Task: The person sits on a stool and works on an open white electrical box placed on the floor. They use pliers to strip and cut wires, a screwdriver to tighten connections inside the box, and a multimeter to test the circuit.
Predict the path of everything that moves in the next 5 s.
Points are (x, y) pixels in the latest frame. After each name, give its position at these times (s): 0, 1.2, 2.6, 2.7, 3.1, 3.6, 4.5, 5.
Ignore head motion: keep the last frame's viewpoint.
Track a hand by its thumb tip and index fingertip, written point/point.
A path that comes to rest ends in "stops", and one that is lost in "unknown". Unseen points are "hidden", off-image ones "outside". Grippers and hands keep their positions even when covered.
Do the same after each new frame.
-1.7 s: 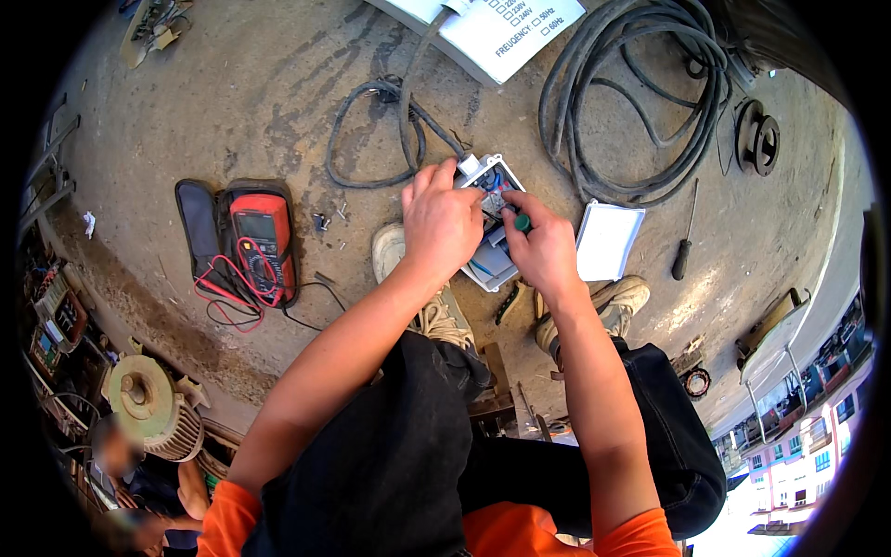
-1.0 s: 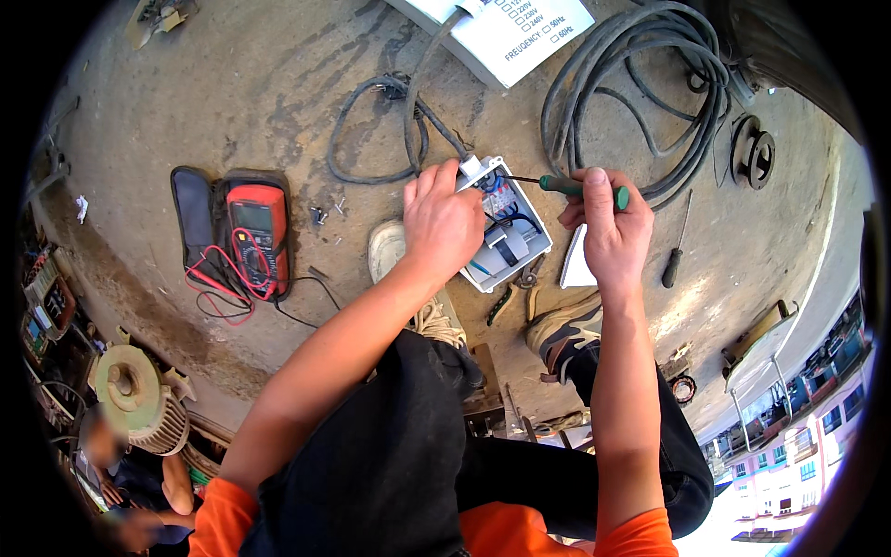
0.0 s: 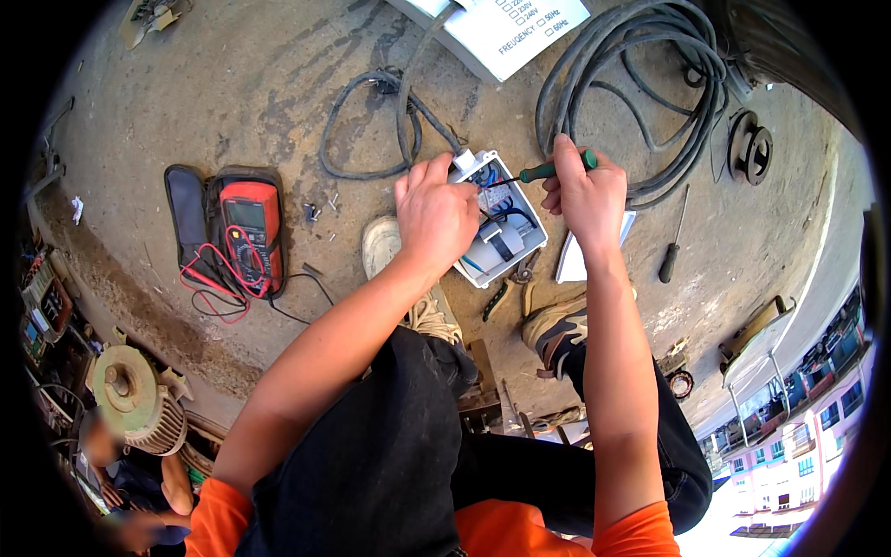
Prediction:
green-handled screwdriver: (540, 171) (537, 172) (543, 227) (541, 227) (527, 234) (523, 229) (529, 226) (531, 229)
right hand: (559, 135)/(551, 166) (555, 134)/(546, 168) (549, 220)/(555, 225) (548, 221)/(555, 226) (523, 244)/(538, 229) (527, 254)/(536, 226) (535, 248)/(541, 222) (532, 239)/(544, 217)

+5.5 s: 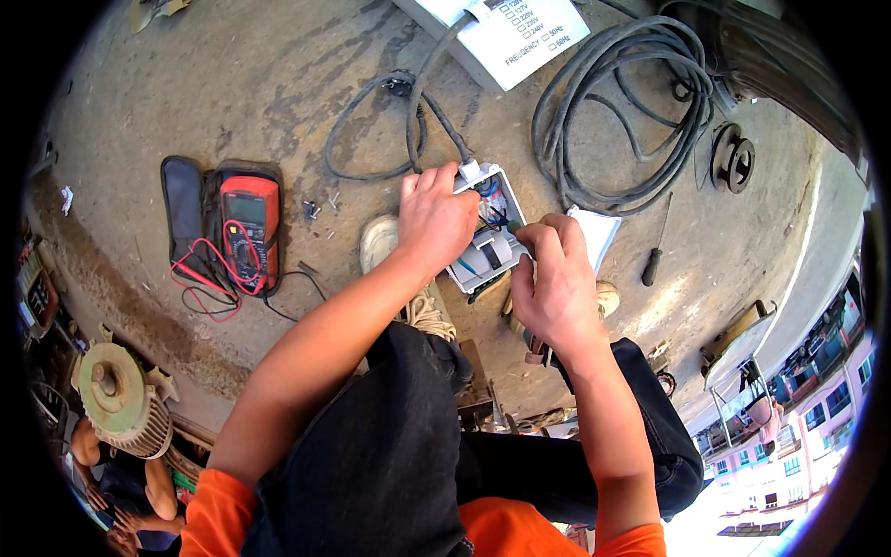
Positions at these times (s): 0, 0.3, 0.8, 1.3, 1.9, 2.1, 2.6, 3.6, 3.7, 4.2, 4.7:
green-handled screwdriver: (518, 231) (519, 239) (525, 247) (528, 251) (529, 245) (530, 249) (531, 249) (532, 238) (522, 240) stops
right hand: (529, 256)/(528, 231) (526, 268)/(531, 245) (522, 257)/(533, 250) (531, 263)/(541, 252) (534, 254)/(546, 246) (534, 253)/(545, 244) (537, 253)/(549, 243) (534, 244)/(545, 244) (530, 258)/(542, 256) (532, 253)/(542, 247) (523, 243)/(532, 255)

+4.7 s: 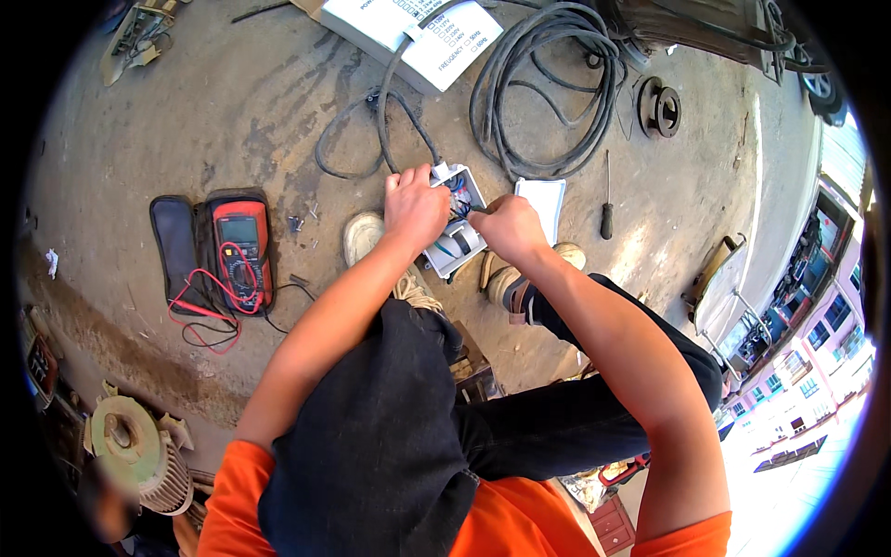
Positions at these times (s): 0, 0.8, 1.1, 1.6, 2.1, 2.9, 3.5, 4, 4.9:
green-handled screwdriver: (477, 212) (477, 207) (472, 214) (473, 213) (523, 204) (459, 239) (474, 227) (498, 215) (517, 188)
left hand: (443, 200)/(443, 198) (444, 197)/(443, 196) (444, 197)/(443, 199) (441, 196)/(441, 193) (432, 194)/(424, 194) (416, 200)/(419, 192) (430, 221)/(427, 217) (441, 233)/(439, 214) (210, 300)/(200, 304)
right hand: (482, 218)/(492, 227) (489, 216)/(496, 214) (490, 236)/(492, 230) (491, 223)/(491, 220) (508, 215)/(509, 215) (441, 251)/(446, 242) (450, 230)/(448, 232) (478, 214)/(478, 214) (481, 194)/(477, 187)

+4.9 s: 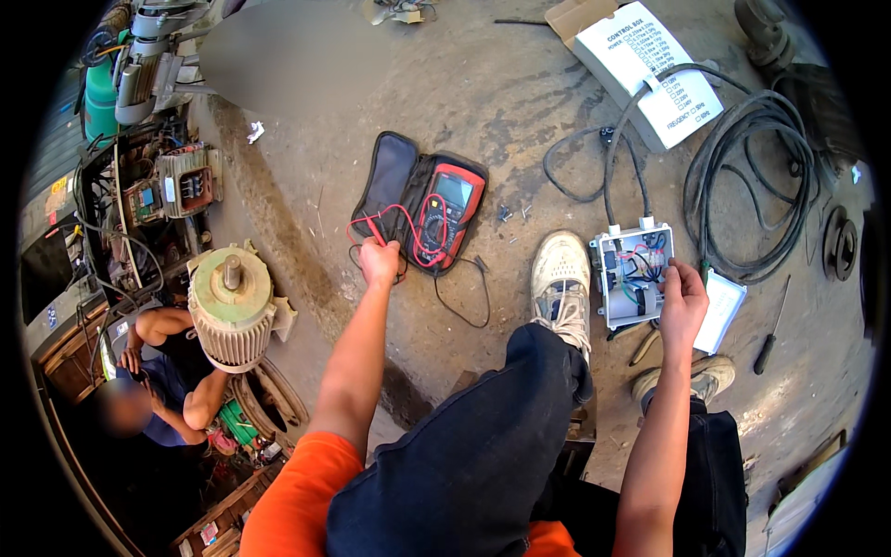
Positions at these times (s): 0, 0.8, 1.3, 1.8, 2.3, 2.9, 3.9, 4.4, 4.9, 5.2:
red multimeter probe: (376, 233) (422, 222) (411, 219) (458, 218) (592, 251) (623, 294) (629, 296) hidden hidden hidden
black multimeter probe: (624, 330) (624, 330) (624, 330) (624, 330) (657, 318) (658, 285) (652, 287) (669, 295) (673, 300) (665, 293)
left hand: (391, 244)/(379, 243) (440, 227)/(429, 236) (436, 221)/(438, 233) (463, 239)/(469, 225) (579, 263)/(593, 236) (616, 303)/(616, 289) (612, 311)/(615, 304) (607, 313)/(611, 306) (605, 314)/(606, 311) (604, 315)/(604, 311)
right hand: (672, 268)/(670, 261) (662, 267)/(658, 261) (661, 267)/(657, 261) (630, 272)/(621, 275) (706, 294)/(684, 281) (663, 286)/(663, 274) (652, 292)/(655, 278) (680, 287)/(680, 264) (671, 286)/(672, 276) (661, 280)/(661, 270)

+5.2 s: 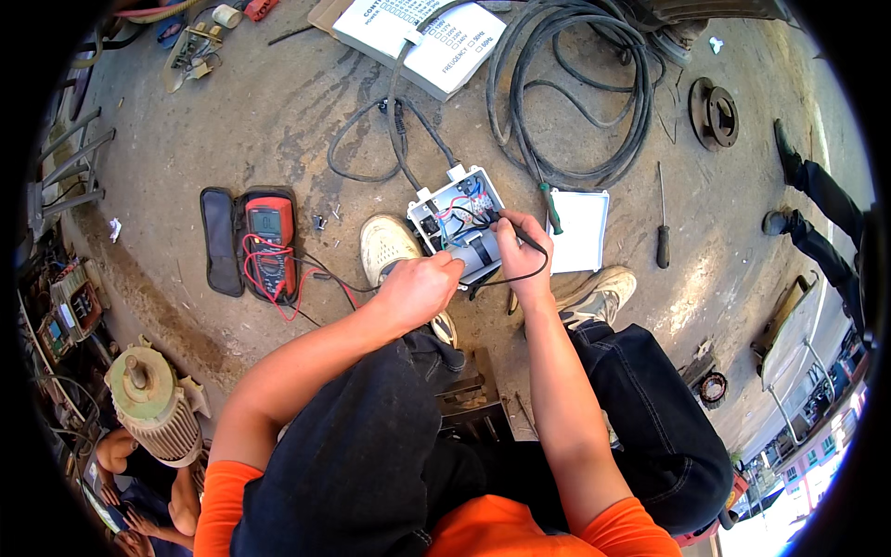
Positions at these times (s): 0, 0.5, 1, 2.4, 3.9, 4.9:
black multimeter probe: (518, 231) (508, 222) (510, 225) (464, 255) (511, 234) (505, 224)
left hand: (451, 280)/(450, 276) (459, 280)/(453, 277) (458, 277)/(455, 273) (384, 241)/(381, 234) (448, 272)/(451, 261) (456, 272)/(462, 260)
right hand: (502, 221)/(500, 213) (495, 216)/(496, 210) (496, 217)/(496, 211) (458, 247)/(466, 239) (492, 221)/(491, 212) (486, 213)/(485, 209)

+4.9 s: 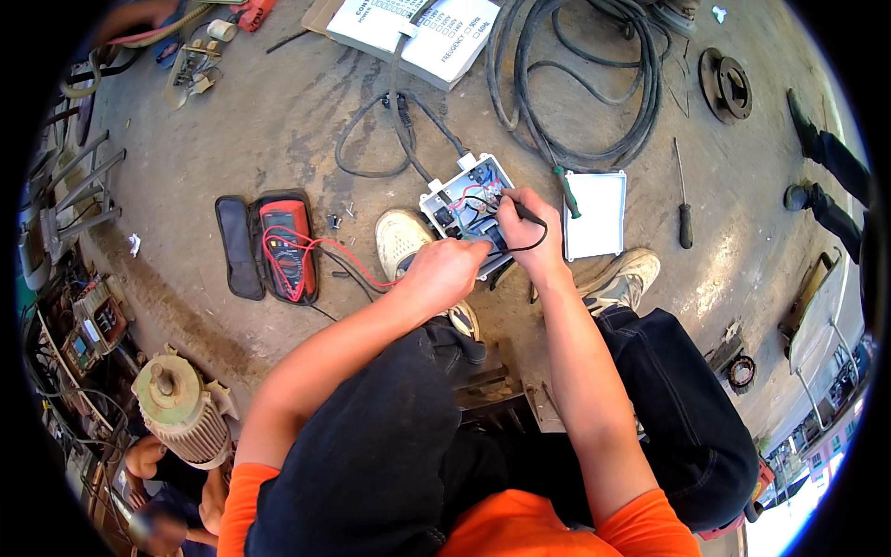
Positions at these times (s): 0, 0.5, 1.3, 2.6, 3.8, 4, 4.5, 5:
red multimeter probe: hidden hidden hidden (408, 253) (247, 317) (271, 290) stops
black multimeter probe: (523, 210) (531, 213) (523, 216) (440, 204) (232, 281) (258, 258) stops
left hand: (475, 262)/(481, 249) (471, 265)/(483, 249) (466, 260)/(474, 246) (410, 217)/(424, 223) (225, 297)/(231, 293) (240, 261)/(219, 249) (453, 229)/(456, 217) (460, 208)/(465, 190)
right hand: (503, 201)/(502, 197) (511, 201)/(510, 196) (506, 204)/(504, 199) (422, 249)/(427, 217) (480, 235)/(479, 231) (490, 230)/(486, 228) (497, 223)/(493, 224) (494, 192)/(488, 194)

